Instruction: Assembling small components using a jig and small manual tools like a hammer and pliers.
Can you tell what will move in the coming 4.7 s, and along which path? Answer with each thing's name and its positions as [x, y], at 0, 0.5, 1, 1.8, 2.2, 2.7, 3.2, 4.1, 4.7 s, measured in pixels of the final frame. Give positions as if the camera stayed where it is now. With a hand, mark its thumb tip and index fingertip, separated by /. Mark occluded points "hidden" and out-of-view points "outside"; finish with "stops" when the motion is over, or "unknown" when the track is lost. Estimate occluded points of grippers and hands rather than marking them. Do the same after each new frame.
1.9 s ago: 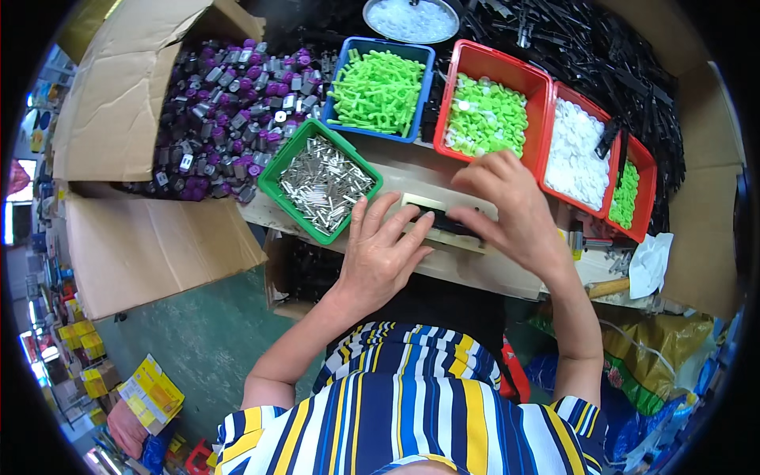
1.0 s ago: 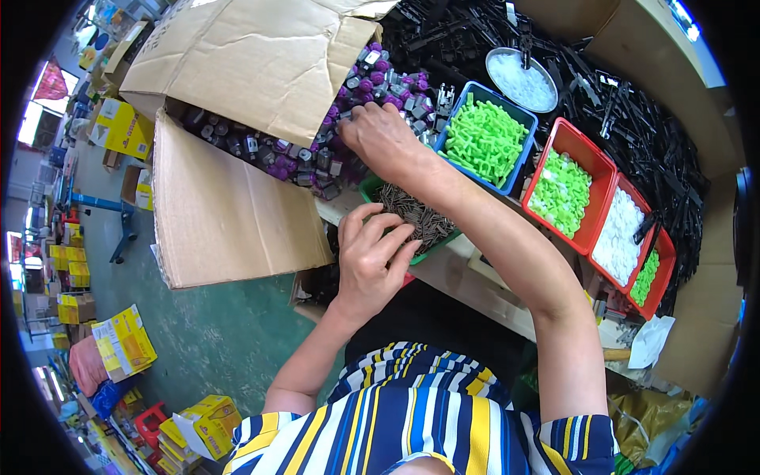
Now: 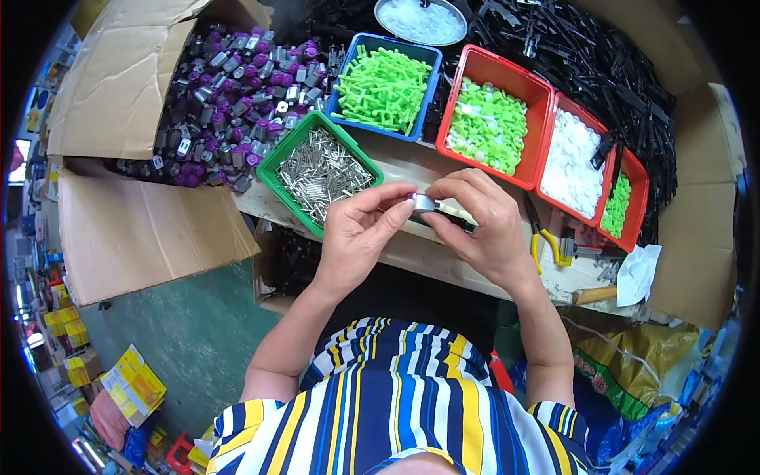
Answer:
thin metal axle pin: hidden hidden hidden hidden [320, 188] [374, 180] [376, 187] [411, 194] [429, 200]
left hand: [408, 207]/[414, 187] [394, 228]/[398, 207] [406, 231]/[413, 213] [338, 190]/[335, 181] [341, 180]/[335, 177] [367, 183]/[364, 177] [368, 195]/[362, 158] [402, 205]/[402, 164] [422, 212]/[417, 169]
right hand: [432, 220]/[433, 197] [427, 224]/[434, 207] [429, 223]/[434, 205] [477, 123]/[480, 117] [485, 151]/[488, 149] [502, 134]/[503, 127] [476, 112]/[475, 102] [471, 105]/[475, 105] [486, 155]/[486, 153]

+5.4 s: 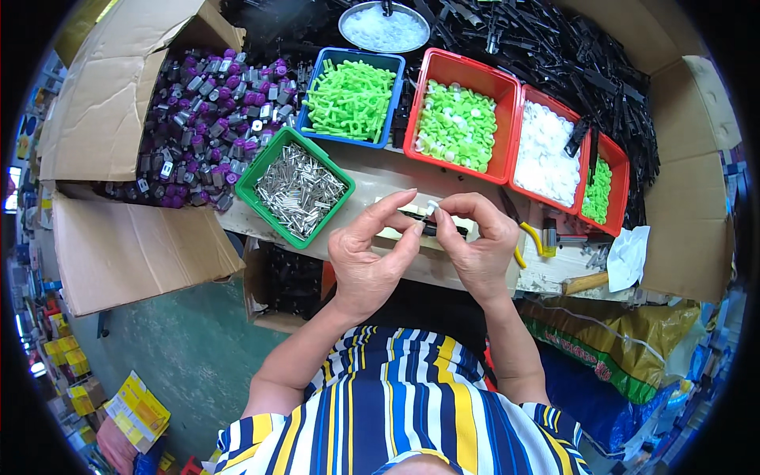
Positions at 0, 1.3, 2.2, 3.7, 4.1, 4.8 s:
thin metal axle pin: [424, 220] [407, 221] [412, 222] hidden hidden hidden
small white plastic gear: [432, 211] [406, 221] stops
small white plastic gear: hidden hidden hidden [554, 170] [429, 217] [417, 233]
left hand: [415, 230]/[408, 188] [393, 243]/[392, 222] [407, 243]/[412, 229] [305, 193]/[305, 186] [392, 240]/[389, 230] [399, 268]/[409, 247]
right hand: [438, 214]/[442, 209] [422, 225]/[421, 217] [425, 224]/[428, 217] [533, 162]/[537, 161] [435, 216]/[436, 209] [423, 235]/[424, 228]

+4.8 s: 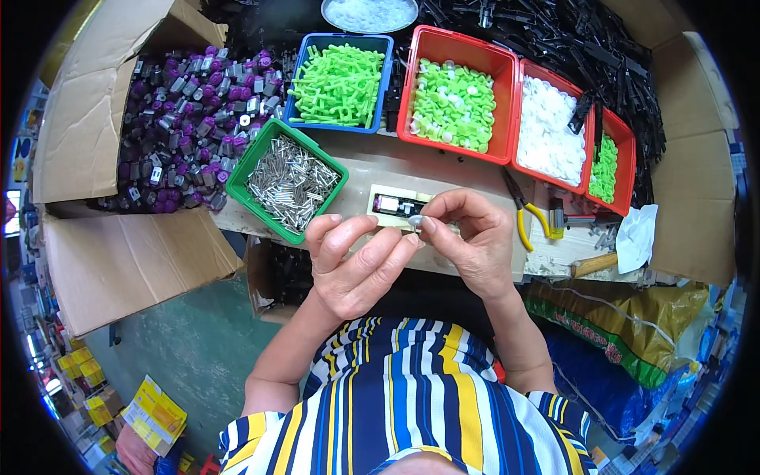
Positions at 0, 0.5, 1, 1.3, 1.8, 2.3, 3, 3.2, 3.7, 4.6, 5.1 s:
thin metal axle pin: [417, 234] [412, 232] [417, 240] [417, 235] [422, 212] [413, 211] hidden hidden hidden hidden hidden
small white plastic gear: [417, 221] [411, 222] [417, 237] [416, 235] [422, 212] [412, 210] stops
left hand: [399, 259]/[409, 237] [394, 258]/[403, 236] [415, 250]/[414, 217] [415, 250]/[417, 219] [404, 230]/[403, 201] [404, 238]/[408, 221] [403, 236]/[414, 222] [404, 237]/[413, 223] [404, 239]/[411, 226] [294, 188]/[288, 178] [298, 192]/[296, 186]
right hand: [423, 222]/[424, 215] [416, 228]/[419, 216] [427, 242]/[430, 236] [428, 242]/[430, 235] [433, 223]/[434, 213] [427, 218]/[430, 211] [430, 219]/[429, 208] [427, 224]/[426, 212] [425, 224]/[425, 213] [600, 172]/[602, 167] [600, 166]/[605, 165]

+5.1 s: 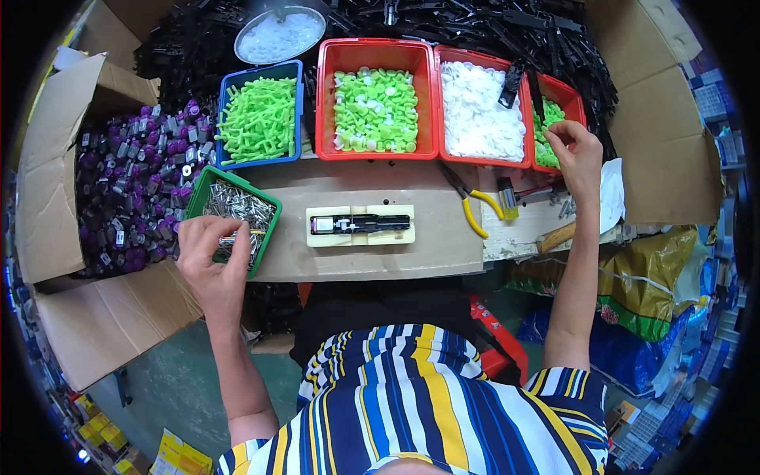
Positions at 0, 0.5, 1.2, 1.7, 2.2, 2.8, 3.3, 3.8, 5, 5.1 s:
thin metal axle pin: [252, 230] [367, 236] [367, 243] [362, 241] [367, 240] [358, 240] [361, 236] [361, 238] [371, 225] [371, 225]
small green plastic gear: [547, 132] [389, 221] [373, 233] [368, 232] [368, 232] [360, 242] [358, 242] [359, 245] [368, 225] [368, 225]
left hand: [242, 230]/[239, 225] [355, 245]/[353, 235] [364, 252]/[360, 243] [356, 252]/[354, 243] [362, 251]/[360, 242] [350, 243]/[349, 235] [369, 259]/[355, 226] [370, 258]/[354, 230] [360, 248]/[352, 225] [355, 249]/[350, 230]
right hand: [547, 133]/[553, 132] [398, 226]/[405, 219] [379, 238]/[384, 234] [375, 231]/[378, 231] [375, 235]/[382, 235] [369, 250]/[363, 239] [378, 248]/[377, 239] [371, 252]/[370, 239] [385, 231]/[386, 223] [383, 231]/[384, 222]

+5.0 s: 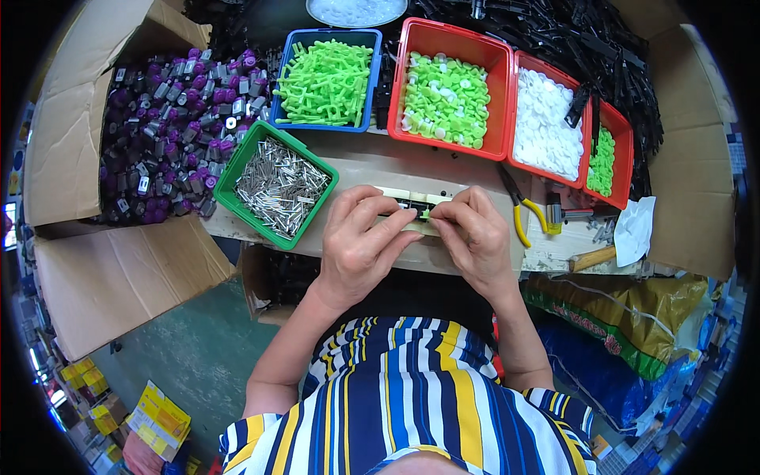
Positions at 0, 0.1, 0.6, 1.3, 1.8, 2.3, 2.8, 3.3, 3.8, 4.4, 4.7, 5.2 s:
hammer with black grip: [577, 213] [577, 213] [577, 213] [577, 213] [577, 213] [577, 213] [577, 213] [577, 213] [577, 213] [603, 219] [613, 226] [606, 205]
crumpled white tissue: [634, 232] [634, 232] [634, 232] [634, 232] [634, 232] [634, 232] [634, 232] [634, 232] [645, 222] [652, 226] [664, 244] [665, 258]
left hand: [408, 235]/[409, 211] [403, 236]/[405, 216] [409, 242]/[408, 226] [407, 239]/[414, 222] [403, 246]/[412, 221] [398, 237]/[412, 220] [398, 237]/[409, 221] [396, 240]/[407, 222] [530, 246]/[548, 233] [564, 217]/[572, 212] [565, 201]/[579, 196] [562, 178]/[559, 178]
right hand: [437, 223]/[441, 215] [435, 222]/[439, 214] [430, 219]/[433, 212] [432, 218]/[428, 202] [435, 225]/[427, 209] [433, 220]/[427, 206] [436, 224]/[424, 203] [604, 230]/[605, 220] [615, 229]/[625, 224] [626, 225]/[630, 219] [627, 209]/[633, 200] [613, 184]/[616, 169]

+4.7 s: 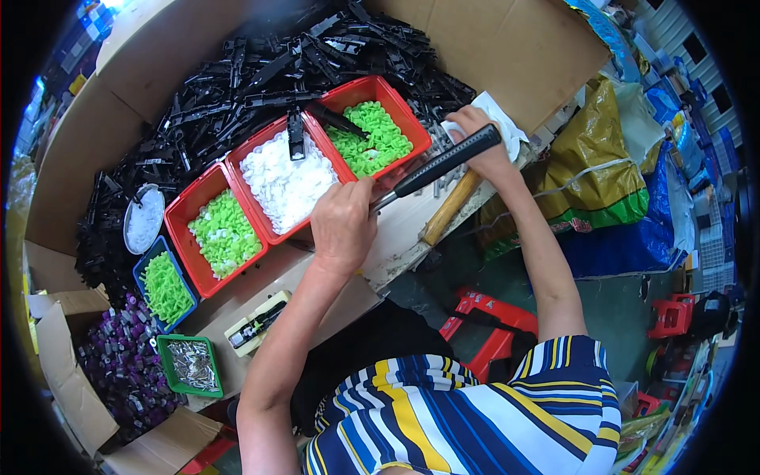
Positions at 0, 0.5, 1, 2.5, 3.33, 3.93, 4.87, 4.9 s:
hammer with black grip: [422, 177] [414, 161] [412, 154] stops
crumpled white tissue: [496, 123] [503, 137] [503, 137] [503, 137] [516, 136] [504, 144] stops
left hand: [367, 204]/[370, 191] [358, 185]/[358, 187] [365, 181]/[355, 181] [364, 175]/[355, 177] [356, 176]/[355, 178] [358, 175]/[356, 178] [368, 173]/[355, 174] [369, 173]/[355, 174]
right hand: [456, 130]/[453, 116] [429, 124]/[420, 110] [442, 160]/[440, 150] [379, 215]/[377, 203] [464, 112]/[465, 108] [437, 179]/[428, 167] [438, 169]/[436, 164] [439, 169]/[436, 163]

